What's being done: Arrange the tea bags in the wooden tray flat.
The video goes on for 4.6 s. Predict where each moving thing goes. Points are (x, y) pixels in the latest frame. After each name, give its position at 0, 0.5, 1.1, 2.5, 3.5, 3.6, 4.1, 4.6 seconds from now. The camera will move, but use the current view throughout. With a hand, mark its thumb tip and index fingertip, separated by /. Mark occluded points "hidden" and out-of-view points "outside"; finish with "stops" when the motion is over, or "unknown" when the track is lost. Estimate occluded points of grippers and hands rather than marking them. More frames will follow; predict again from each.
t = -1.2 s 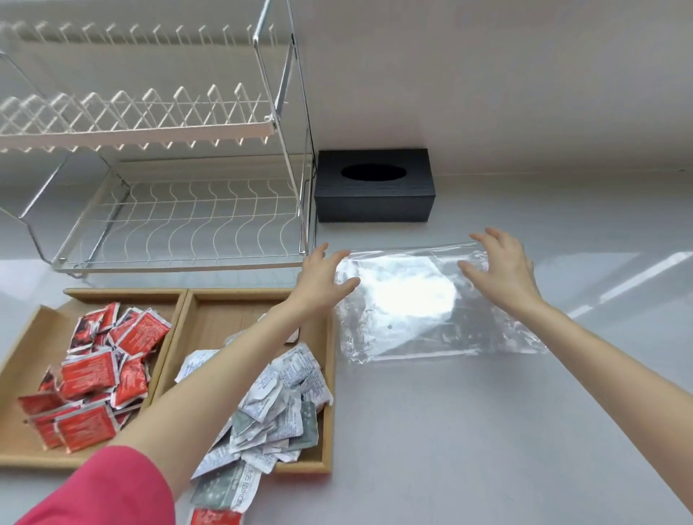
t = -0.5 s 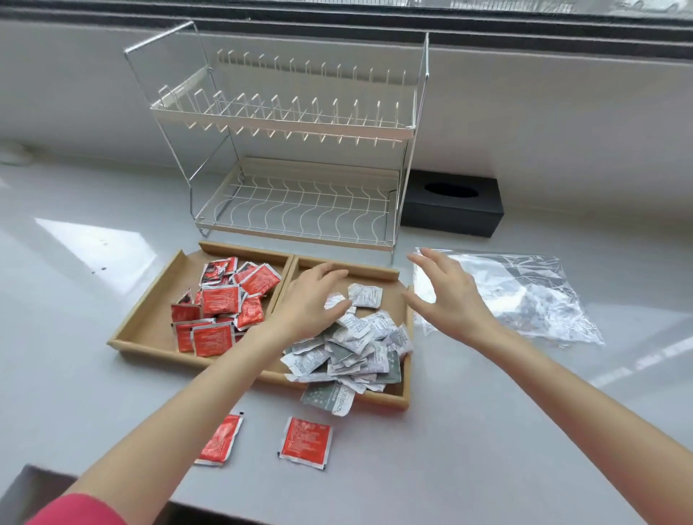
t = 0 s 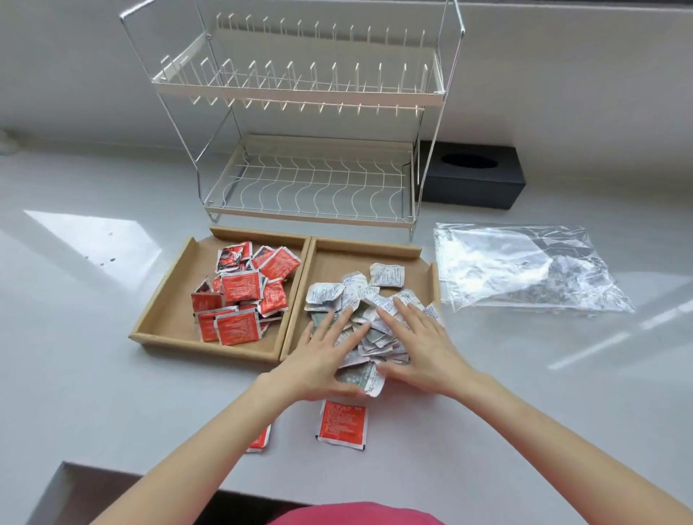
pile of white and grey tea bags: (366, 323) (363, 299) stops
red tea bag: (343, 424) (343, 424) (343, 424) (339, 428) (255, 303) (255, 302) (256, 317) (261, 327)
red tea bag: (259, 438) (259, 438) (259, 438) (254, 428) (217, 299) (218, 296) (207, 285) hidden
left hand: (366, 386)/(368, 317) (353, 341)/(363, 289) (357, 343)/(351, 278) (261, 417)/(239, 406) (216, 287)/(216, 282) (218, 288)/(217, 278) (228, 308)/(236, 272) (241, 301)/(244, 257)
right hand: (375, 359)/(377, 299) (368, 329)/(374, 278) (347, 337)/(362, 290) (332, 419)/(339, 402) (254, 294)/(257, 286) (253, 295)/(258, 284) (255, 318)/(249, 274) (266, 310)/(268, 261)

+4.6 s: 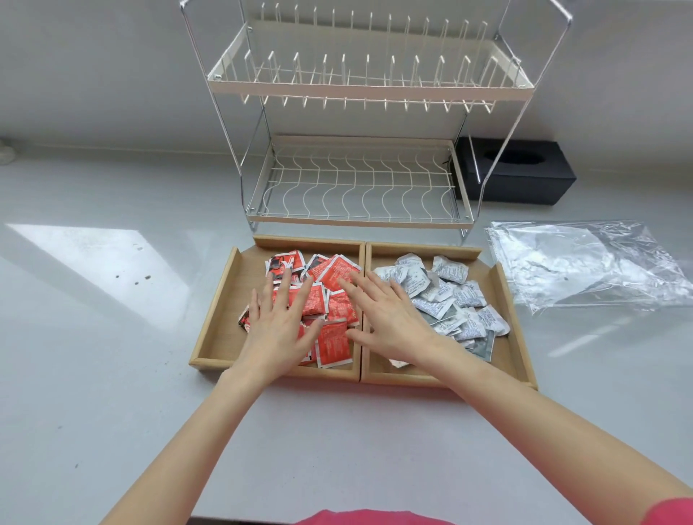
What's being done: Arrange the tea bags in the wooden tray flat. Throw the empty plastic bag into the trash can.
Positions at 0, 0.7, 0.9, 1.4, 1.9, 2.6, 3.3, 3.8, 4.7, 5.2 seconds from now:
clear plastic bag: (585, 265) (585, 265) (585, 265) (577, 257) (581, 261) (637, 241) (459, 423) outside outside outside
left hand: (325, 317)/(311, 268) (577, 316)/(537, 262) (596, 307)/(571, 266) (531, 318)/(542, 283) (556, 287)/(553, 282) (602, 280)/(601, 264) (393, 470)/(402, 460) outside outside outside
right hand: (345, 325)/(341, 271) (584, 321)/(581, 265) (632, 313)/(626, 259) (647, 295)/(615, 263) (647, 288)/(620, 279) outside (597, 510)/(550, 468) outside outside outside

